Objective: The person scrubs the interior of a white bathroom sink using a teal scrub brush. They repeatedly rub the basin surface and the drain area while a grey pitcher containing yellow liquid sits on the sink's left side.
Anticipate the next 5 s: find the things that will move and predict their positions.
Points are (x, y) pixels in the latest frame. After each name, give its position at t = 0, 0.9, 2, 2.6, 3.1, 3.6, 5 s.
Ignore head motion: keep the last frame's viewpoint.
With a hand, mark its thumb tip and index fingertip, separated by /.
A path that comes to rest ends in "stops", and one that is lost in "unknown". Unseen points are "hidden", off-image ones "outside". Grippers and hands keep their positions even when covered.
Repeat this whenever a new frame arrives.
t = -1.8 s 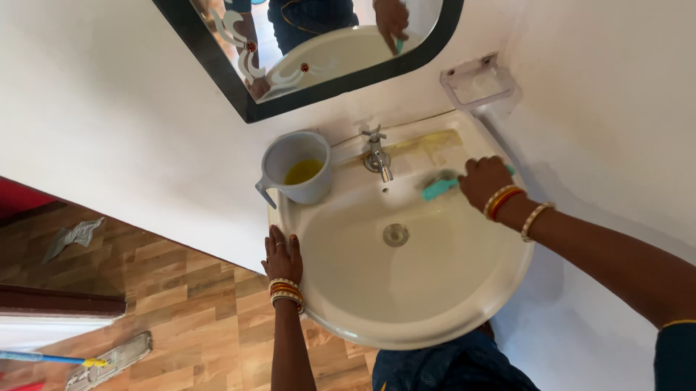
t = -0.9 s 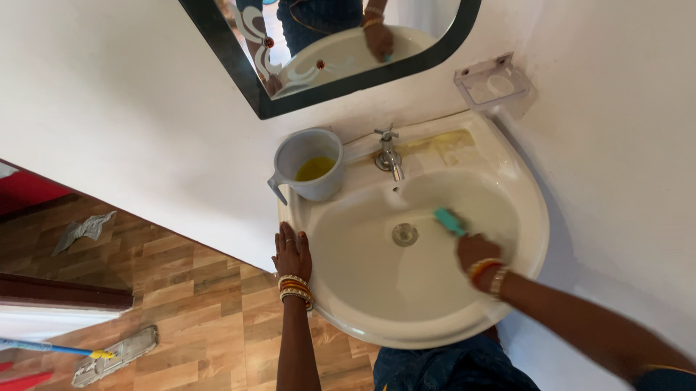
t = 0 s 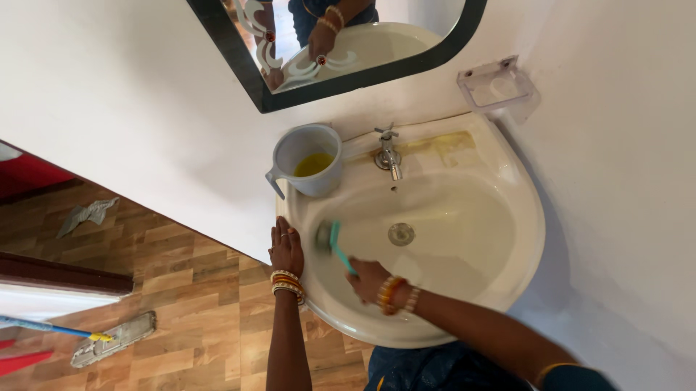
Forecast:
teal scrub brush: (337, 249) (386, 271) (369, 237) (433, 218) (454, 262) (344, 250) (370, 295)
right hand: (346, 277)/(350, 273) (411, 290)/(405, 280) (383, 273)/(385, 261) (438, 249)/(443, 234) (476, 276)/(456, 274) (360, 282)/(363, 272) (397, 313)/(392, 301)

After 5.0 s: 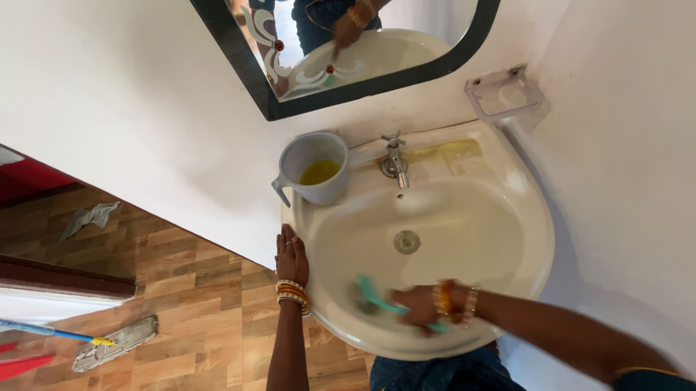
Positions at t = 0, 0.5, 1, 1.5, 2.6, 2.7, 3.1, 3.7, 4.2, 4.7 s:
teal scrub brush: (377, 300) (356, 299) (404, 294) (473, 227) (378, 225) (386, 208) (464, 194) (466, 275) (433, 283) (474, 222)
right hand: (405, 319)/(399, 306) (376, 322)/(364, 303) (447, 318)/(422, 301) (488, 254)/(489, 256) (402, 226)/(390, 221) (413, 208)/(402, 204) (505, 204)/(483, 195) (502, 282)/(494, 276) (464, 305)/(433, 289) (488, 255)/(492, 247)

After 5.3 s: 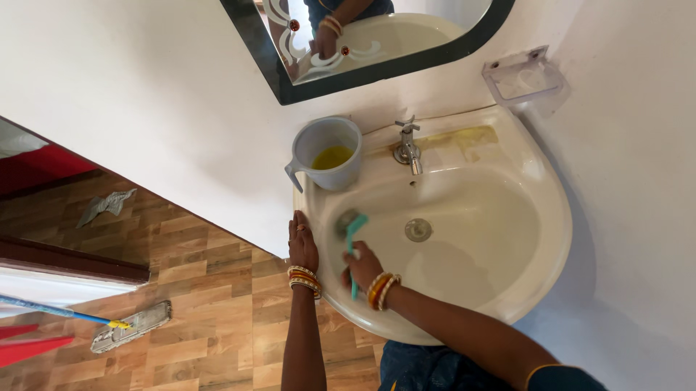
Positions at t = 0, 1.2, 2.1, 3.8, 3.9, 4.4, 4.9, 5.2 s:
teal scrub brush: (351, 234) (383, 293) (481, 218) (363, 250) (352, 260) (421, 231) (435, 228) (413, 217)
left hand: (303, 225)/(298, 212) (302, 227)/(298, 214) (305, 227)/(296, 215) (305, 226)/(295, 215) (307, 228)/(296, 216) (404, 245)/(406, 246) (426, 251)/(423, 242) (406, 237)/(404, 224)
right hand: (346, 252)/(347, 248) (401, 317)/(390, 295) (505, 251)/(480, 241) (370, 277)/(371, 264) (364, 276)/(361, 264) (426, 263)/(427, 253) (525, 201)/(542, 179) (518, 197)/(525, 174)

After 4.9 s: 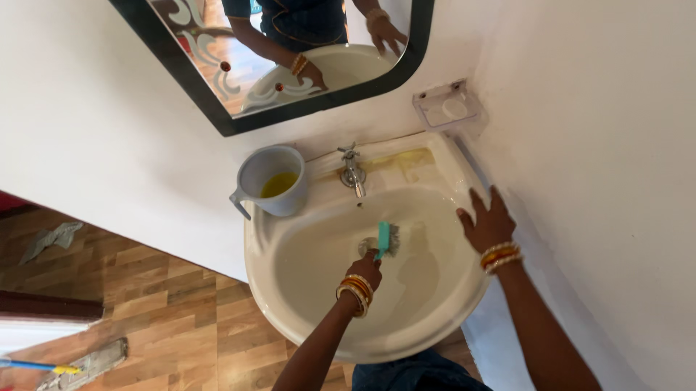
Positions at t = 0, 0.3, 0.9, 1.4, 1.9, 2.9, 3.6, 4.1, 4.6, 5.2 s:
teal scrub brush: (384, 241) (367, 231) (407, 235) (409, 281) (419, 280) (362, 267) (417, 255) (325, 246) (420, 222) (370, 255)
left hand: (376, 263)/(374, 255) (361, 250)/(359, 237) (393, 258)/(398, 242) (388, 286)/(393, 286) (404, 281)/(387, 287) (357, 287)/(353, 284) (397, 275)/(407, 258) (320, 270)/(316, 259) (411, 247)/(413, 228) (356, 286)/(356, 279)
right hand: (459, 212)/(474, 191) (455, 208)/(462, 187) (464, 200)/(464, 193) (474, 195)/(471, 192) (472, 194)/(472, 195) (471, 200)/(472, 201) stops

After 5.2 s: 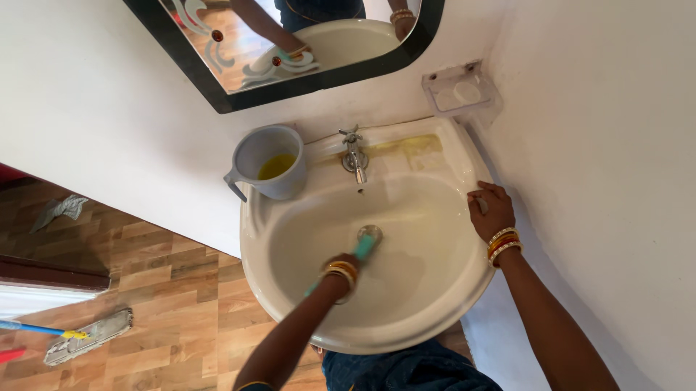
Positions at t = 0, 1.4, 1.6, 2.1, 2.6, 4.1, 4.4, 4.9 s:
teal scrub brush: (364, 249) (383, 247) (378, 239) (339, 231) (433, 263) (296, 230) (311, 226) (364, 211)
left hand: (348, 279)/(349, 271) (363, 263)/(367, 253) (363, 257)/(367, 244) (329, 250)/(328, 238) (418, 280)/(425, 268) (287, 254)/(278, 247) (305, 239)/(297, 231) (348, 222)/(354, 207)

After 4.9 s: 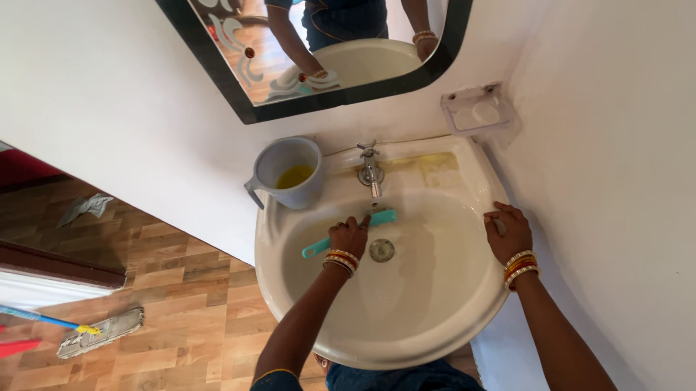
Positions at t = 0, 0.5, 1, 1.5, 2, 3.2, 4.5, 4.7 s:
teal scrub brush: (375, 219) (390, 217) (380, 219) (384, 220) (391, 221) (422, 208) (458, 242) (406, 299)
left hand: (359, 230)/(365, 215) (371, 228)/(379, 213) (359, 228)/(369, 213) (369, 229)/(369, 218) (374, 232)/(370, 226) (405, 219)/(397, 220) (453, 267)/(455, 274) (372, 294)/(371, 293)

